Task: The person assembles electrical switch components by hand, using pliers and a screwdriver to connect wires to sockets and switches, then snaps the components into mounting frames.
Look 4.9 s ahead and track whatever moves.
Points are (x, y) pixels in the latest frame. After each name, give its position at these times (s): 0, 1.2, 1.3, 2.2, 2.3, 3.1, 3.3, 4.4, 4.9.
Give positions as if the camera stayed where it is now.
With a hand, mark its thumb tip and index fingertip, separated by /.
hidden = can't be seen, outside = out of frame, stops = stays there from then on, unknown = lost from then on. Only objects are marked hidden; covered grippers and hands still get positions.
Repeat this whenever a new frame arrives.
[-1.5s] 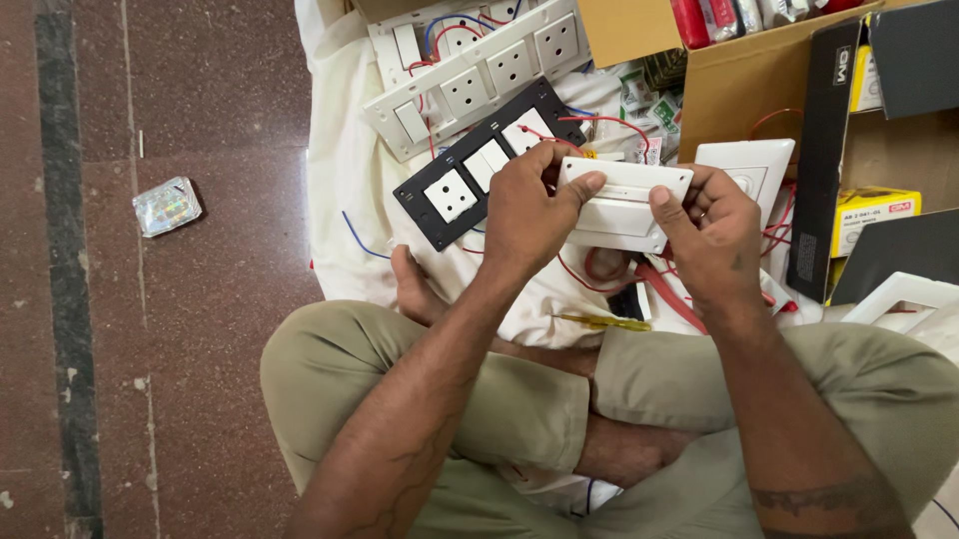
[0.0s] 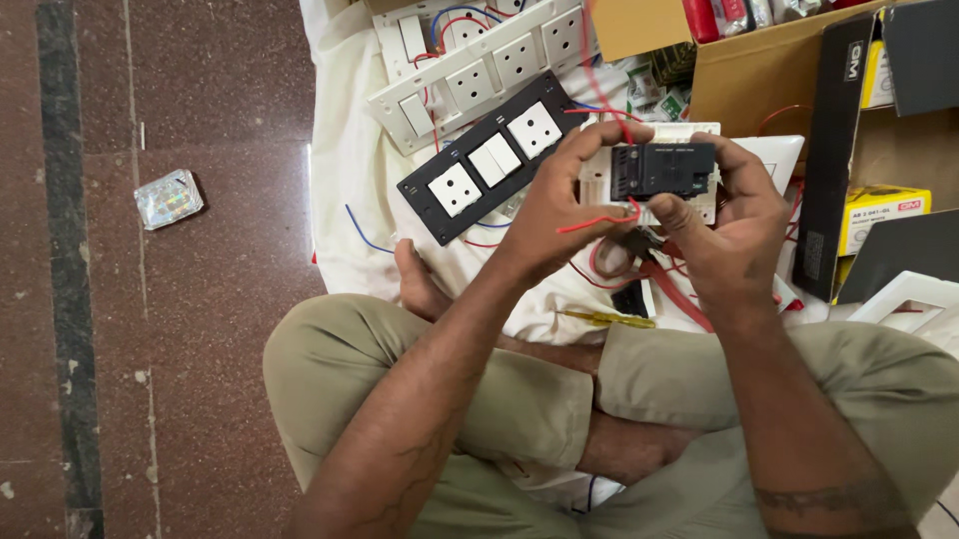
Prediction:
white key-card switch plate with black back and red wires: (650, 172) (617, 243) (617, 241) (626, 176) (637, 158) (633, 169) (626, 172) (591, 182) (700, 161)
left hand: (629, 216)/(641, 140) (552, 105)/(565, 110) (551, 106)/(564, 109) (541, 99)/(547, 127) (576, 127)/(582, 154) (603, 160)/(574, 179) (582, 144)/(551, 178) (596, 132)/(561, 111) (542, 105)/(561, 104)
right hand: (652, 201)/(693, 145) (651, 220)/(627, 236) (653, 214)/(630, 238) (635, 225)/(654, 239) (646, 205)/(653, 220) (654, 201)/(653, 188) (652, 201)/(651, 189) (574, 278)/(608, 183) (713, 200)/(722, 183)

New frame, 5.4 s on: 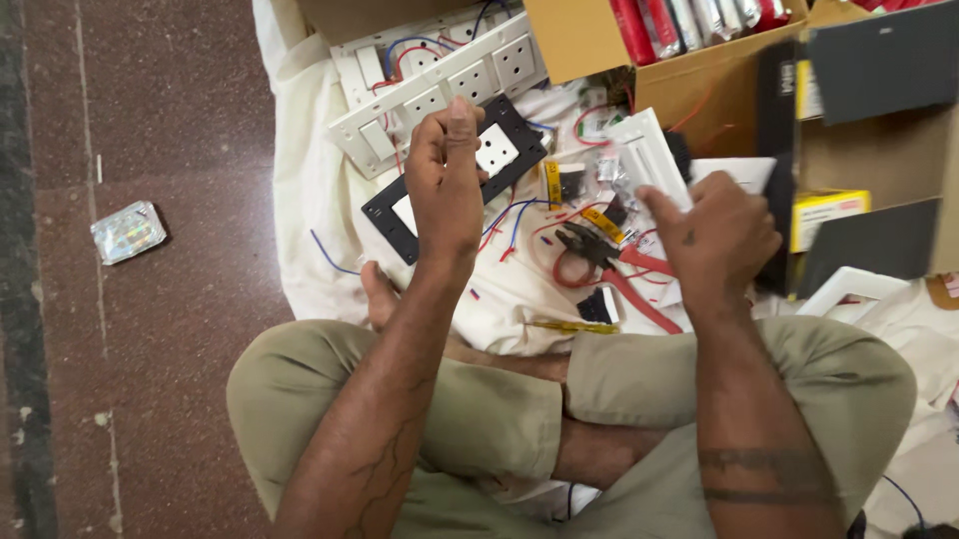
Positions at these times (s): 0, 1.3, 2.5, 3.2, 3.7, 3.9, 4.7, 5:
white key-card switch plate with black back and red wires: (653, 162) hidden (624, 194) stops
red-handled pliers: (614, 266) (628, 199) (641, 240) (625, 180) (586, 237) (557, 258) (562, 258) (564, 251)
left hand: (459, 108)/(482, 123) (651, 305)/(622, 297) (519, 178)/(529, 211) (626, 203)/(608, 152) (581, 149)/(550, 142) (530, 135)/(531, 142) (560, 153)/(568, 165) outside
right hand: (634, 202)/(692, 209) (635, 222)/(633, 208) (629, 264)/(637, 235) (630, 215)/(598, 215) (577, 265)/(567, 235) (543, 278)/(534, 289) (550, 262)/(542, 277) (554, 264)/(535, 255)

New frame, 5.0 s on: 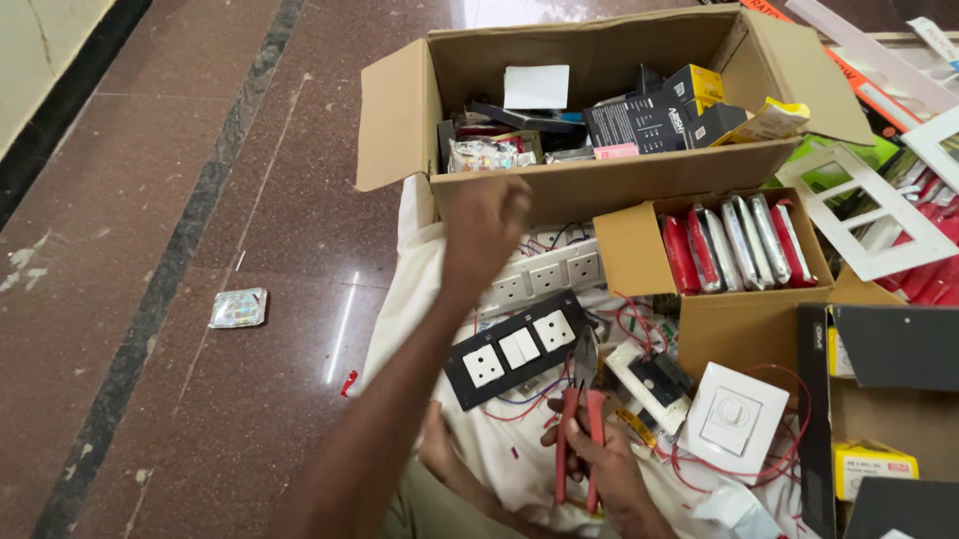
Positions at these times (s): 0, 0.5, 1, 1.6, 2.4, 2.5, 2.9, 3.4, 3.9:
red-handled pliers: (581, 412) (592, 412) (573, 398) (590, 404) (585, 413) (575, 420) (562, 440) stops
small white socket module: hidden hidden hidden (542, 318) (550, 337) (541, 338) (541, 357) (550, 370) (559, 387)
white rotary dimmer plate: (734, 419) (734, 419) (734, 419) (734, 419) (734, 419) (734, 419) (734, 419) (734, 419) (694, 412)
left hand: (521, 197)/(521, 190) (475, 121)/(478, 78) (478, 112)/(482, 96) (542, 305)/(539, 303) (545, 325)/(555, 320) (541, 324)/(551, 332) (557, 369)/(553, 348) (558, 377)/(556, 356) (557, 403)/(565, 370)
right hand: (569, 422)/(554, 408) (562, 416)/(551, 403) (560, 421)/(553, 413) (581, 415)/(566, 414) (569, 436)/(562, 435) (562, 448)/(560, 448) (547, 481)/(561, 475) (764, 442)/(773, 432) (693, 431)/(723, 421)

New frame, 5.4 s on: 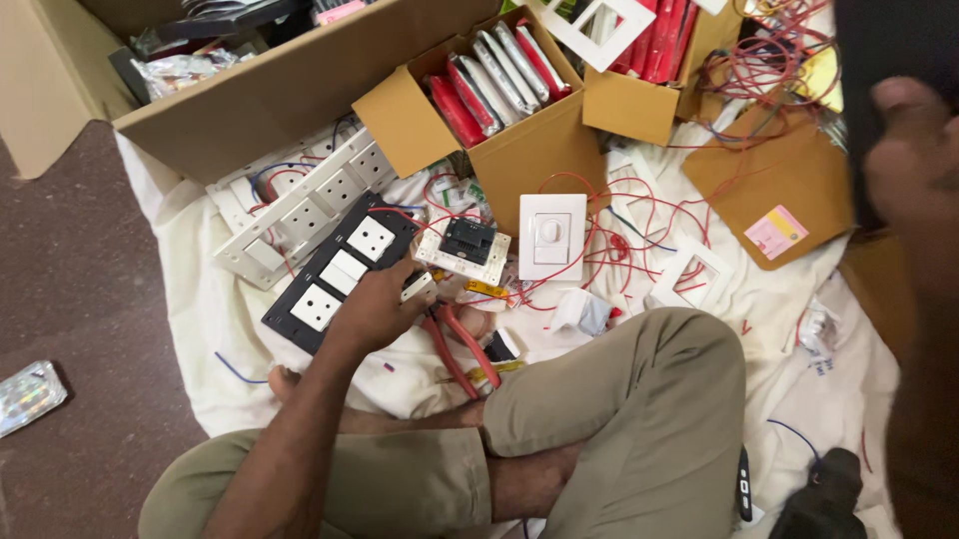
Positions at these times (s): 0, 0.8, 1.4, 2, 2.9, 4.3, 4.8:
open black GM carton with yellow packs: (896, 75) (893, 83) (866, 106) (866, 106) hidden hidden hidden
long white four-opening cover frame: (689, 279) (689, 279) (689, 279) (689, 279) (718, 200) (682, 171) (573, 169)
left hand: (429, 300)/(424, 269) (430, 297)/(423, 267) (433, 297)/(428, 263) (432, 297)/(428, 266) (430, 308)/(430, 274) (422, 312)/(420, 288) (420, 308)/(414, 287)
right hand: (838, 83)/(880, 100) (853, 123)/(878, 116) (665, 207)/(665, 197) (630, 228)/(643, 220) (685, 203)/(680, 227) (481, 288)/(484, 295) (476, 293)/(474, 296)

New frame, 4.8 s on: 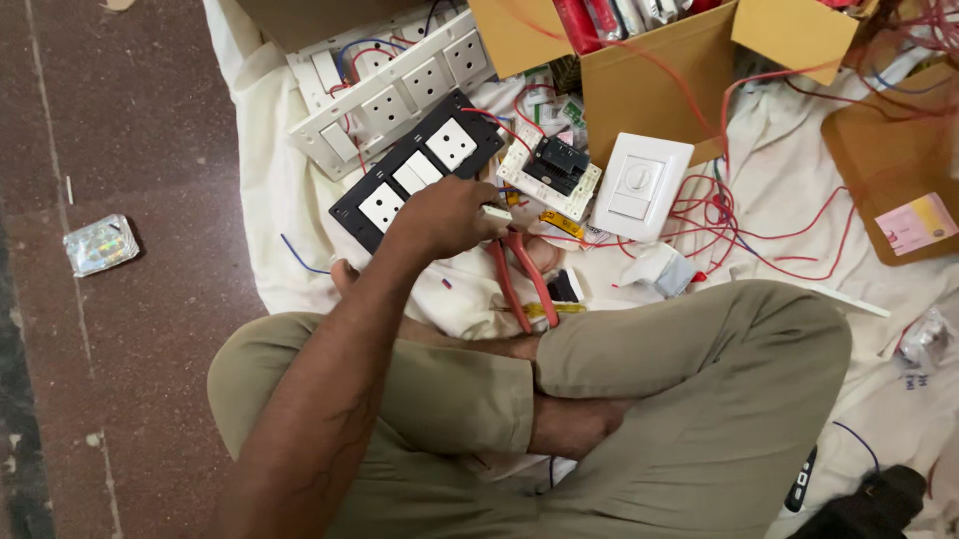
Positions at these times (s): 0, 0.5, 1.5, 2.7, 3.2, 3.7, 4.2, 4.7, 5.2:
small white socket module: (496, 214) (502, 217) (495, 207) (489, 223) (489, 224) (485, 223) (477, 196) (478, 236) (486, 220)
long white four-opening cover frame: (772, 91) (630, 63) (643, 130) stops
small white module in plastic wrap: (659, 269) (659, 269) (624, 271) (651, 201) (637, 241) (685, 233) (655, 250) stops
small black switch module: (565, 286) (565, 286) (565, 286) (565, 286) (565, 286) (565, 286) (566, 293) (614, 249) (607, 273)
left hand: (500, 234)/(496, 211) (494, 233)/(502, 209) (489, 229)/(500, 199) (477, 240)/(493, 219) (477, 240)/(486, 217) (473, 239)/(483, 215) (495, 188)/(459, 183) (477, 255)/(471, 227) (499, 238)/(480, 214)
right hand: (573, 229)/(569, 232) (701, 95)/(677, 70) (655, 299)/(632, 241) (646, 224)/(651, 185) (673, 248)/(620, 228) (682, 256)/(695, 210) (568, 291)/(568, 261) (611, 271)/(615, 234) (625, 190)/(631, 132)

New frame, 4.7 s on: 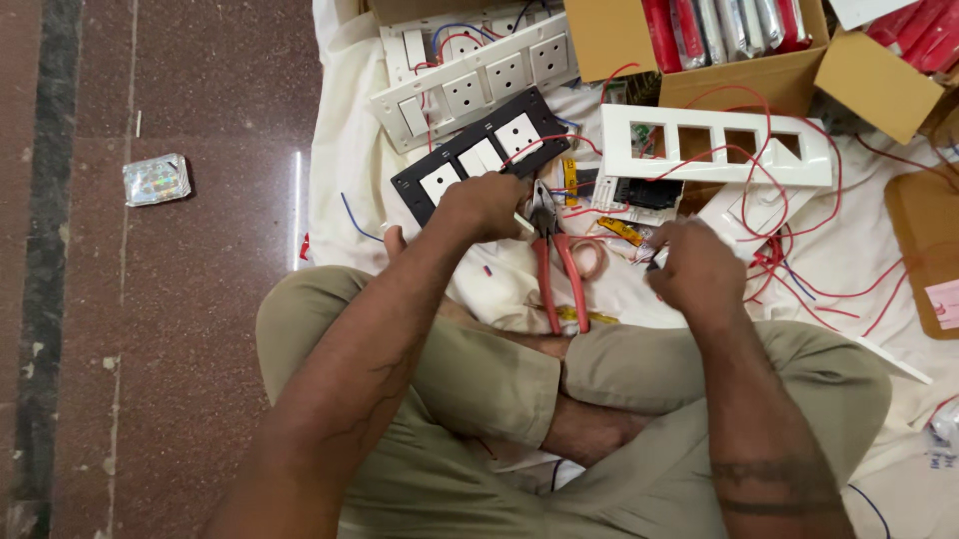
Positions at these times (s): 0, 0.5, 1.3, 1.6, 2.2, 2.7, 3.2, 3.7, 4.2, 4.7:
white key-card switch plate with black back and red wires: (640, 195) (640, 195) (640, 195) (670, 190) (694, 175) (684, 175) stops
red-handled pliers: (554, 258) (554, 258) (554, 258) (554, 258) (554, 258) (554, 258) (555, 233) (681, 189) (639, 193) (643, 186)
small white socket module: (524, 223) (537, 208) (535, 202) (529, 209) (536, 228) (515, 178) (522, 165) (543, 216) (539, 230) (528, 212)
long white four-opening cover frame: (716, 145) (727, 144) (832, 232) stops
small black switch module: (656, 260) (644, 282) stops
left hand: (521, 241)/(519, 214) (547, 228)/(531, 203) (535, 224)/(526, 196) (520, 232)/(521, 206) (525, 241)/(526, 218) (520, 188)/(501, 160) (518, 163)/(512, 151) (537, 227)/(543, 206) (532, 233)/(540, 216) (451, 99)/(433, 52)
right hand: (650, 282)/(661, 246) (684, 201)/(702, 144) (682, 224)/(702, 179) (667, 212)/(678, 173) (721, 187)/(707, 155) (722, 186)/(718, 165) (557, 300)/(578, 222) (683, 249)/(722, 183) (650, 252)/(679, 192) (643, 239)/(678, 202)

